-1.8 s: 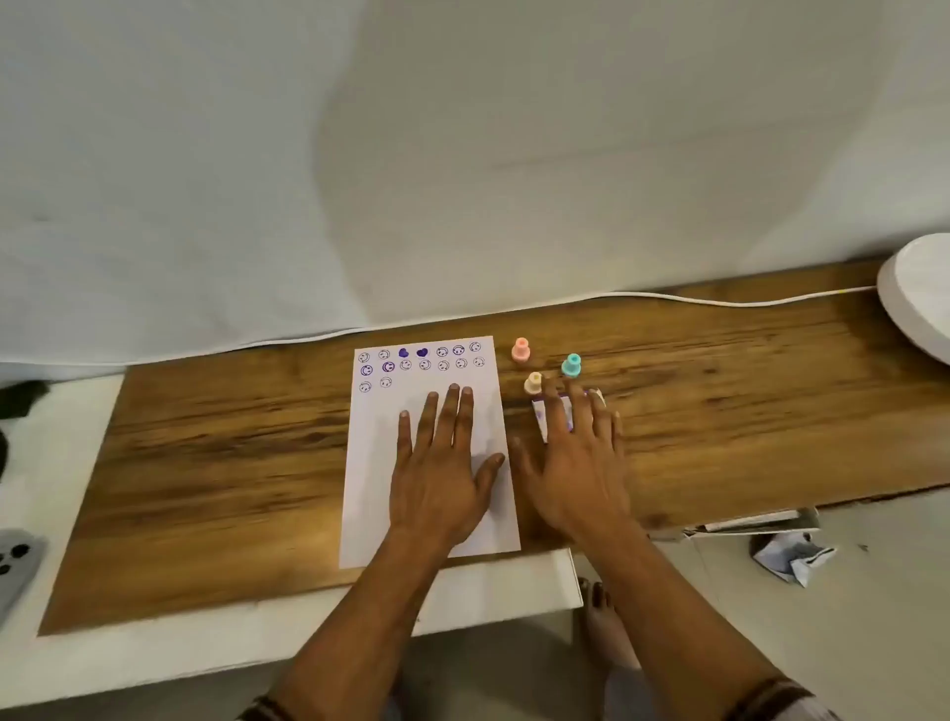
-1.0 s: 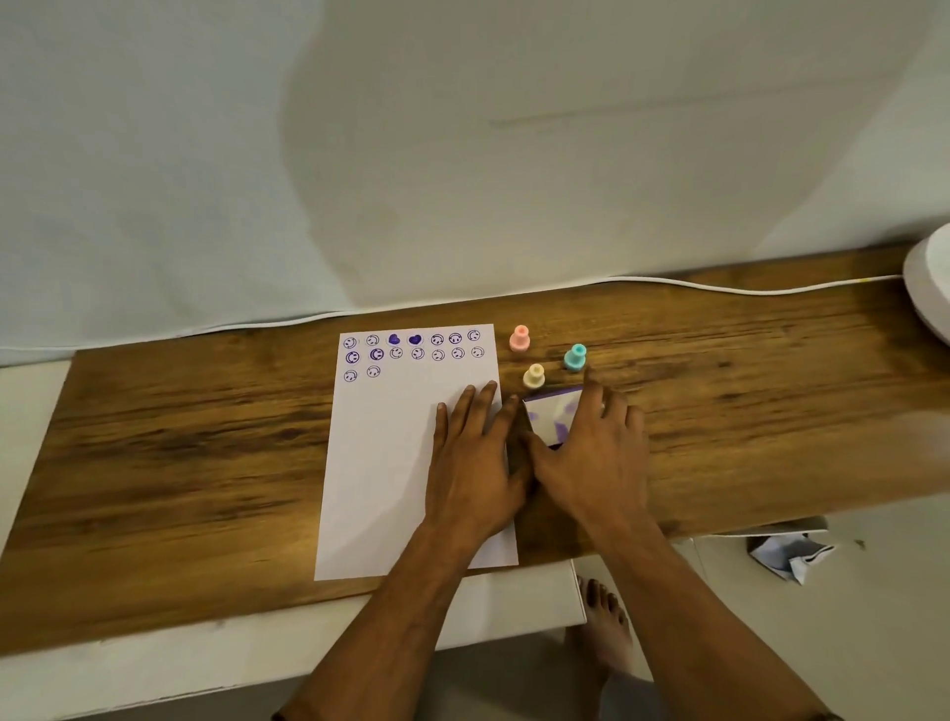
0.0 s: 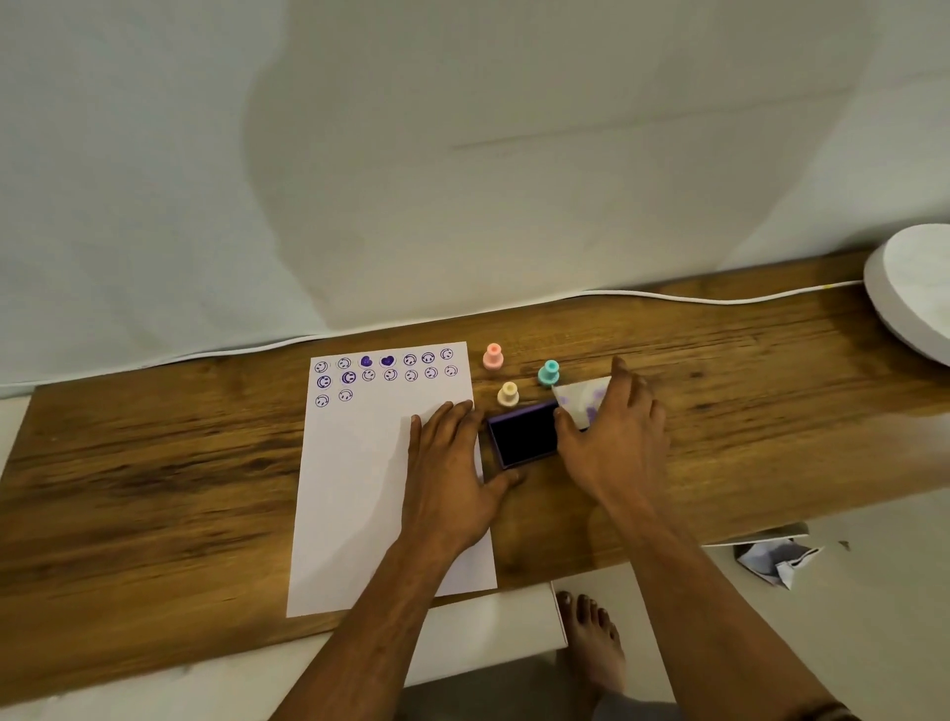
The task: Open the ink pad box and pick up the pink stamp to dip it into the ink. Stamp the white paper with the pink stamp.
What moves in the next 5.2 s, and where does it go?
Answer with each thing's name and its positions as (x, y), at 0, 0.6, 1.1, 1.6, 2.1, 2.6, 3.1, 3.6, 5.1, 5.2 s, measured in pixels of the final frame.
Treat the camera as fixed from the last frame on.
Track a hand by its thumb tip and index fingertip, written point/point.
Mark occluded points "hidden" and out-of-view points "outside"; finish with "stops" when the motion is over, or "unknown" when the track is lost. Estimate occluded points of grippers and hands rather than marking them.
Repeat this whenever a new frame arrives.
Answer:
pink stamp: (493, 355) (491, 390) (489, 423) (480, 428) (523, 398) (509, 428) (505, 427) (475, 423) (348, 390) (349, 390)
pink stamp cap: hidden hidden (473, 425) (463, 427) (423, 419) (394, 413) (384, 419) (369, 412) (311, 414) (311, 415)
ink-stained white ink pad lid: (585, 403) (604, 402) stops
left hand: (523, 460)/(478, 399) (493, 458)/(465, 403) (477, 440)/(473, 403) (464, 439)/(462, 416) (422, 429)/(416, 410) (393, 424)/(387, 406) (385, 429)/(379, 416) (369, 423)/(363, 405) (319, 422)/(316, 413) (322, 423)/(318, 414)
right hand: (554, 410)/(620, 361) (491, 365)/(487, 350) (490, 425)/(491, 403) (479, 439)/(475, 416) (520, 404)/(516, 380) (506, 447)/(507, 410) (504, 444)/(502, 397) (475, 432)/(469, 404) (367, 390)/(348, 374) (363, 390)/(348, 376)

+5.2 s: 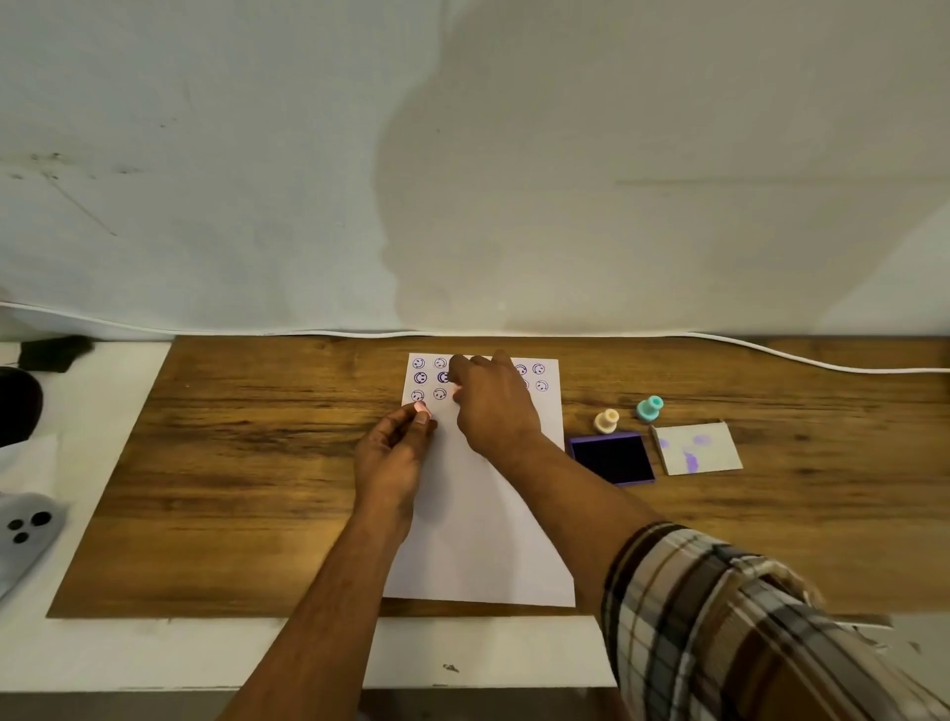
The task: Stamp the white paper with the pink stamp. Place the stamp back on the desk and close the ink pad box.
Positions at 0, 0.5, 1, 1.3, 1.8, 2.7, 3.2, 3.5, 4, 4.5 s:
pink stamp: (454, 389) (566, 425) (557, 431) (553, 434) (552, 442) (587, 402) (605, 381) stops
pink stamp cap: (420, 407) (482, 412) (530, 428) (536, 431) (538, 440) hidden hidden hidden hidden hidden
ink-stained white ink pad lid: (698, 447) (698, 447) (698, 447) (698, 447) (698, 447) (698, 447) (685, 440) (680, 455) (618, 464) (614, 461)
left hand: (431, 417)/(424, 407) (489, 423)/(482, 402) (527, 443)/(525, 414) (533, 444)/(529, 418) (538, 450)/(534, 425) (568, 485)/(551, 434) (584, 493)/(566, 417) (584, 501)/(564, 406) (604, 486)/(565, 397) (600, 483)/(564, 395)
right hand: (469, 392)/(457, 376) (568, 439)/(579, 417) (565, 447)/(573, 417) (561, 448)/(570, 418) (563, 454)/(565, 426) (614, 373)/(631, 348) (652, 440)/(729, 411) (639, 452)/(722, 431) (585, 467)/(665, 431) (583, 465)/(663, 427)

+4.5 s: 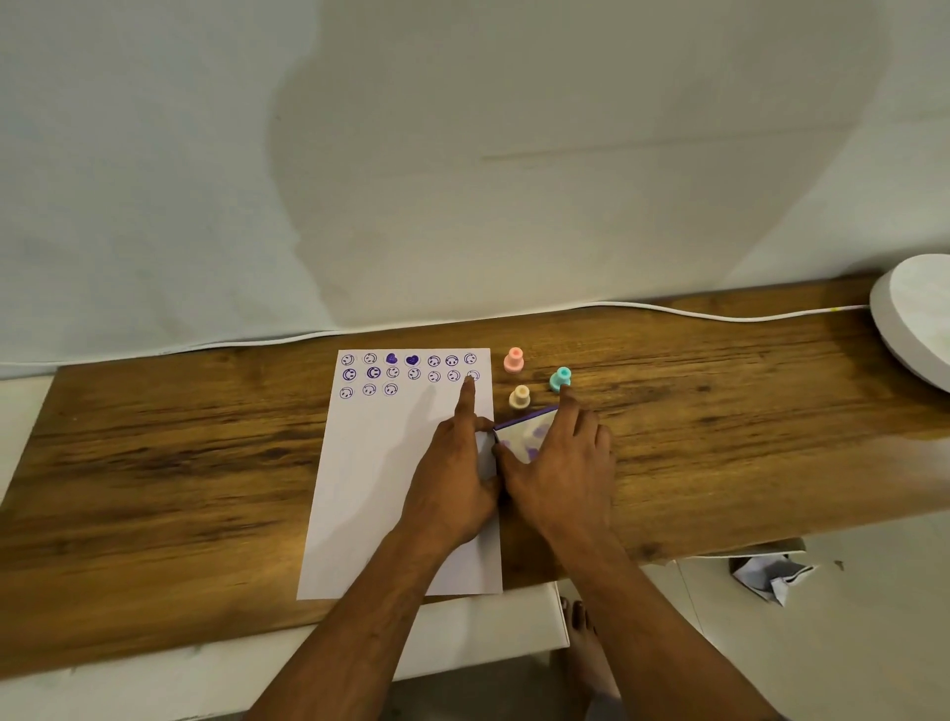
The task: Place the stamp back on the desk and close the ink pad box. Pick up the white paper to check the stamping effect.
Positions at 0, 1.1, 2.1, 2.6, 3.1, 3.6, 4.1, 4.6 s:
white paper with purple stamp marks: (404, 467) (404, 467) (404, 467) (404, 467) (404, 467) (395, 476) (373, 415) (391, 424)
ink-stained white ink pad lid: (528, 436) (527, 437) (533, 438) (568, 446) (567, 455) stops
purple ink pad: (524, 418) (524, 418) (530, 409) (567, 420) stops
left hand: (514, 458)/(470, 377) (519, 464)/(474, 378) (504, 443)/(476, 401) (472, 447)/(450, 409) (400, 461)/(334, 412) (368, 437)/(354, 434) (319, 416)/(319, 395) (319, 432)/(316, 420)
right hand: (497, 444)/(570, 396) (502, 439)/(574, 398) (558, 429)/(569, 416) (599, 439)/(616, 424) (445, 491)/(458, 437) (446, 492)/(454, 438) (468, 423)/(488, 399) (512, 422)/(514, 412)

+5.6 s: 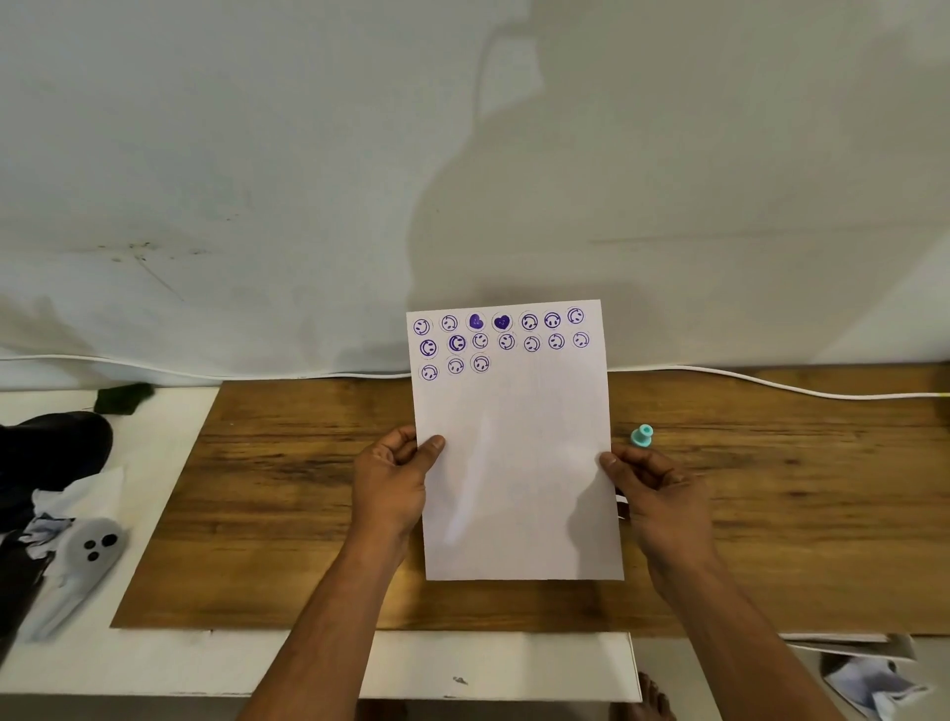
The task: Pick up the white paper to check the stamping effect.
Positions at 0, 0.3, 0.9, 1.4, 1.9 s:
white paper with purple stamp marks: (515, 442) (512, 439) (499, 474) (496, 502) (494, 502)
left hand: (439, 442)/(436, 431) (439, 440)/(436, 431) (438, 464)/(430, 449) (433, 496)/(425, 464) (439, 497)/(426, 469)
right hand: (607, 462)/(607, 452) (604, 459)/(605, 450) (573, 473)/(581, 467) (564, 502)/(562, 486) (557, 529)/(552, 505)

